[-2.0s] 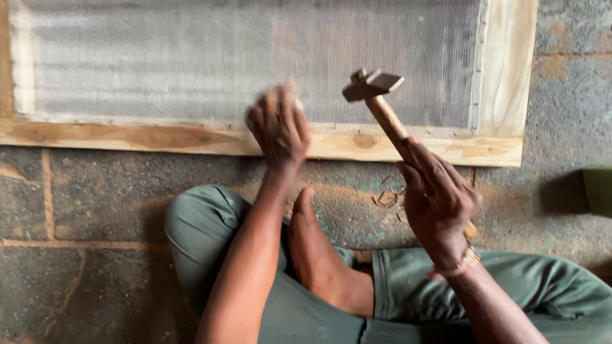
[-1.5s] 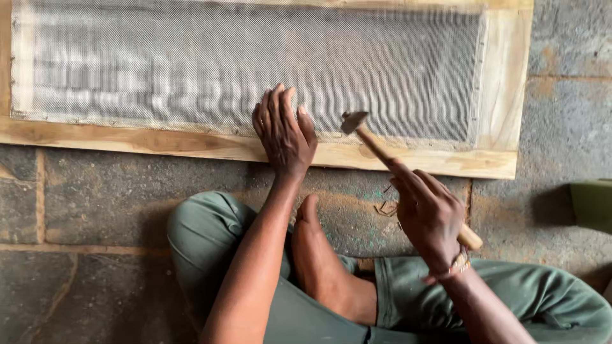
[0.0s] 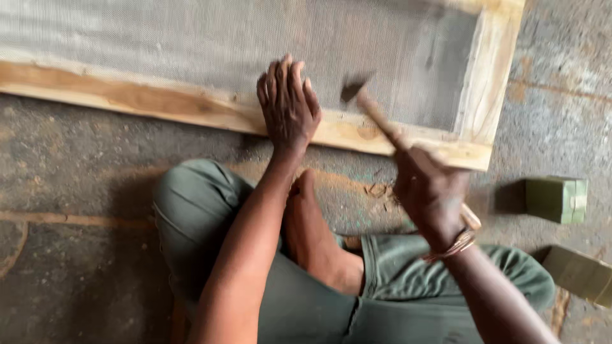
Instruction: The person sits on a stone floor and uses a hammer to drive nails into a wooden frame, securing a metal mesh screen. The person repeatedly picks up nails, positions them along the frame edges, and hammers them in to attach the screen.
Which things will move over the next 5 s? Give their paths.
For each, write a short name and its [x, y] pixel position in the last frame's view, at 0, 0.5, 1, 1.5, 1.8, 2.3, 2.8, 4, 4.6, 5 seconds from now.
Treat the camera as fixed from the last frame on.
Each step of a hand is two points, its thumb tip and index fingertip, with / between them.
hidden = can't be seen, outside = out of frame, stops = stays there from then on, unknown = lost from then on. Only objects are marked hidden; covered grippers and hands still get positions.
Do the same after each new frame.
wooden-handled hammer: [404, 146] [400, 155] [450, 132] [486, 154] [467, 154] stops
wooden frame with mesh screen: [234, 36] [234, 36] [234, 36] [234, 36] [234, 36] [252, 45] [237, 52] [410, 94] [393, 71] [312, 3]
left hand: [305, 80]/[298, 63] [308, 78]/[301, 61] [329, 79]/[315, 50] [399, 73]/[384, 22] [353, 150]/[328, 145] [337, 149]/[334, 138] [338, 146]/[297, 157] [366, 181]/[310, 154] [86, 167]/[132, 144] [98, 173]/[124, 165]
right hand: [397, 156]/[393, 132] [403, 165]/[398, 153] [465, 150]/[480, 133] [495, 164]/[512, 161] [477, 123]/[485, 125] [458, 114]/[462, 133] [451, 1]/outside outside [368, 253]/[364, 242] [320, 281]/[282, 244]

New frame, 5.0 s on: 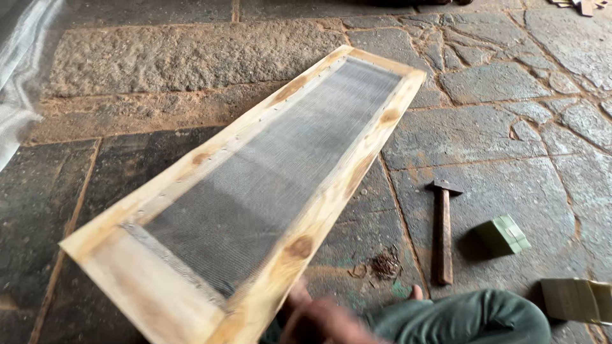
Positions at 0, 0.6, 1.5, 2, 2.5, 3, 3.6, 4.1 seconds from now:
wooden frame with mesh screen: [282, 158] [245, 162] [215, 203] [217, 205] [220, 207] [222, 201] stops
small metal nail: hidden hidden hidden hidden hidden hidden [374, 246] [335, 220]
left hand: [149, 302]/[165, 297] [102, 270]/[99, 279] [209, 262]/[198, 258] [221, 261]/[210, 264] [218, 264]/[208, 264] [241, 255]/[234, 250] [361, 248]/[361, 243] [336, 216]/[334, 217]
right hand: [312, 303]/[289, 303] [304, 166]/[300, 171] [398, 172]/[414, 162] [406, 225]/[412, 222] [395, 245]/[399, 250] [395, 248]/[400, 252] [384, 246]/[382, 245] [414, 224]/[428, 214]

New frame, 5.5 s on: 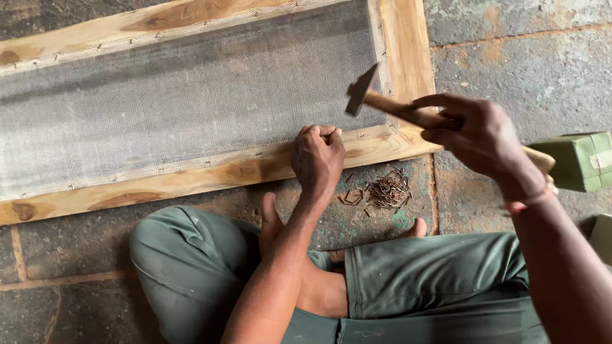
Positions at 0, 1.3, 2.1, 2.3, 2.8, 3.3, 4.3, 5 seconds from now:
wooden-handled hammer: [445, 124] [420, 157] [426, 160] [426, 154] [403, 137] [407, 123] [428, 82] [414, 140]
wooden frame with mesh screen: [182, 97] [182, 97] [182, 97] [171, 89] [170, 88] [176, 87] stops
small metal nail: [340, 133] hidden hidden hidden [331, 108] stops
left hand: [338, 132]/[332, 135] [337, 136]/[332, 140] [318, 132]/[314, 120] [313, 105]/[306, 89] [289, 88]/[267, 69] [290, 87]/[272, 71] [292, 89]/[274, 72] [292, 90]/[277, 73]
right hand: [425, 132]/[418, 105] [406, 159]/[390, 139] [413, 165]/[429, 144] [413, 161]/[431, 138] [392, 136]/[383, 116] [408, 126]/[396, 108] [397, 79]/[368, 72] [409, 142]/[395, 125]

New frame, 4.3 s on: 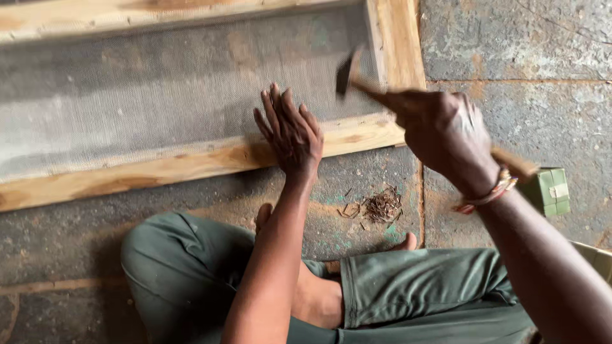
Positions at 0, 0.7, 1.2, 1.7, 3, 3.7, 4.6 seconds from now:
wooden-handled hammer: [430, 117] [409, 164] [395, 166] [485, 146] [468, 157] [465, 155] [473, 155]
left hand: [302, 107]/[286, 88] [301, 107]/[287, 90] [302, 107]/[290, 91] [345, 177]/[345, 183] [344, 219]/[342, 217] [280, 129]/[282, 124] [288, 126]/[283, 131]
right hand: [404, 110]/[379, 101] [404, 165]/[394, 149] [397, 172]/[382, 151] [478, 149]/[499, 129] [469, 148]/[474, 137] [457, 150]/[472, 141] [466, 150]/[470, 146]

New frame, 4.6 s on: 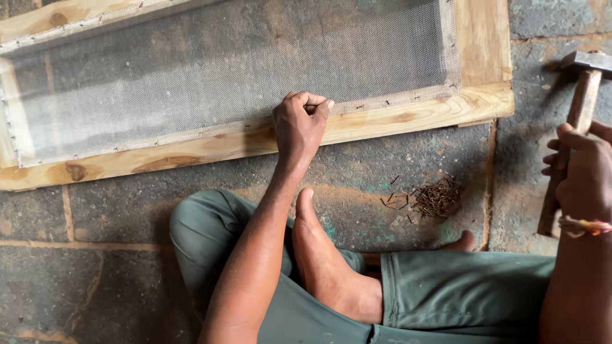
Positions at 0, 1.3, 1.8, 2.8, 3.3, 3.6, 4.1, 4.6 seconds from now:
wooden-handled hammer: [574, 136] [426, 64] [426, 63] [438, 81] [438, 79] [437, 78] [425, 67] [425, 67]
left hand: [329, 102]/[324, 107] [331, 103]/[324, 111] [327, 104]/[315, 98] [321, 104]/[321, 101] [319, 103]/[320, 100] [321, 103]/[321, 103] [319, 101]/[307, 89] [322, 103]/[307, 89]
right hand: [563, 129]/[571, 123] [391, 77]/[382, 53] [385, 76]/[375, 55] [405, 90]/[402, 59] [402, 88]/[400, 57] [401, 90]/[399, 57] [383, 74]/[373, 55] [380, 78]/[371, 55]

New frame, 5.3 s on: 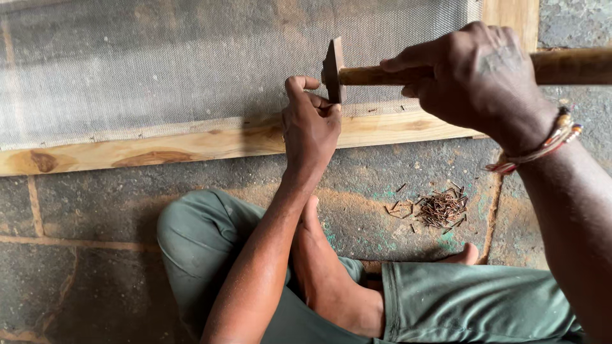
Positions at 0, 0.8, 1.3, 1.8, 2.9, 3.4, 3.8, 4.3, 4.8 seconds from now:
wooden-handled hammer: [464, 72] [468, 123] [436, 145] [436, 153] [402, 157] [411, 133] [423, 129] [411, 150] [443, 154]
left hand: [336, 106]/[315, 87] [333, 110]/[329, 110] [333, 113]/[329, 111] [302, 95]/[291, 73] [283, 84]/[264, 59] [283, 82]/[267, 59] stops
right hand: [405, 72]/[392, 60] [430, 114]/[429, 90] [407, 135]/[395, 119] [417, 154]/[435, 130] [393, 147]/[385, 128] [393, 137]/[388, 102] [402, 143]/[398, 107] [401, 157]/[393, 135] [441, 155]/[434, 134]

